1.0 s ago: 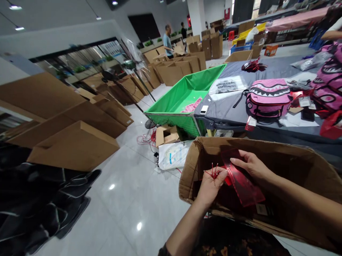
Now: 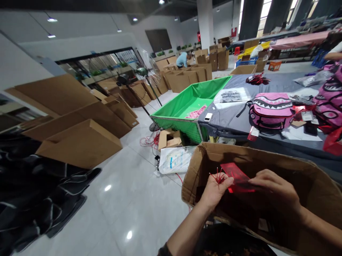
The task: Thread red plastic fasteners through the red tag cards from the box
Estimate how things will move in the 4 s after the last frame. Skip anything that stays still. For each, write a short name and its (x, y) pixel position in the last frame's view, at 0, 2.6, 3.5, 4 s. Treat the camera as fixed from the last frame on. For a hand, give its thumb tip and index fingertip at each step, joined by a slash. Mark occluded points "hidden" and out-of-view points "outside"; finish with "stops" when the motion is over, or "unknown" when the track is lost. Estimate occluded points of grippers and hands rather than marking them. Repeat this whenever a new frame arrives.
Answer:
bunch of red plastic fasteners: (219, 179) (230, 182) (227, 182) (207, 170)
red tag card: (229, 181) (235, 171) (233, 161) (231, 162)
shiny dark red packet: (239, 178) (245, 208) (255, 214) (234, 190)
left hand: (235, 177)/(228, 186) (239, 175)/(239, 186) (235, 182)/(234, 179) (209, 161)/(210, 155)
right hand: (254, 185)/(250, 179) (240, 175)/(242, 183) (241, 181)/(236, 176) (254, 160)/(251, 161)

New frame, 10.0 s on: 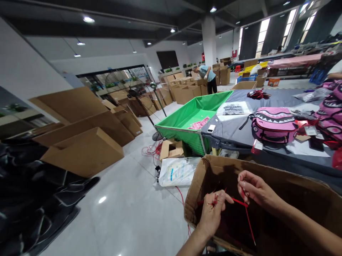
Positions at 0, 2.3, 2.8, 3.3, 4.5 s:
bunch of red plastic fasteners: (215, 201) hidden hidden (219, 186) (237, 197)
red tag card: hidden hidden (254, 181) (270, 228) hidden
black tag with white label: hidden hidden hidden (240, 204) (254, 202)

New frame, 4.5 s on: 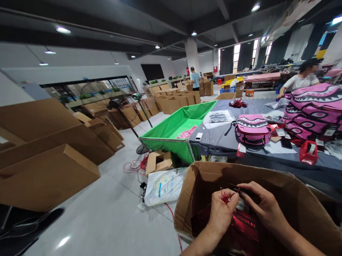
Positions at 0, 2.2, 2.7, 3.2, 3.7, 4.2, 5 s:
bunch of red plastic fasteners: (224, 198) (194, 208) (193, 214) (203, 203) (208, 202) (213, 201) (218, 202)
red tag card: hidden (215, 202) (217, 207) (218, 206) (224, 220) (230, 222) (235, 229)
shiny dark red packet: hidden hidden hidden hidden (242, 210) (244, 211) (247, 221)
left hand: (239, 194)/(236, 206) (206, 196)/(208, 199) (205, 200)/(207, 204) (214, 193)/(217, 199) (222, 194)/(225, 202) (227, 194)/(230, 203) (231, 193)/(230, 208)

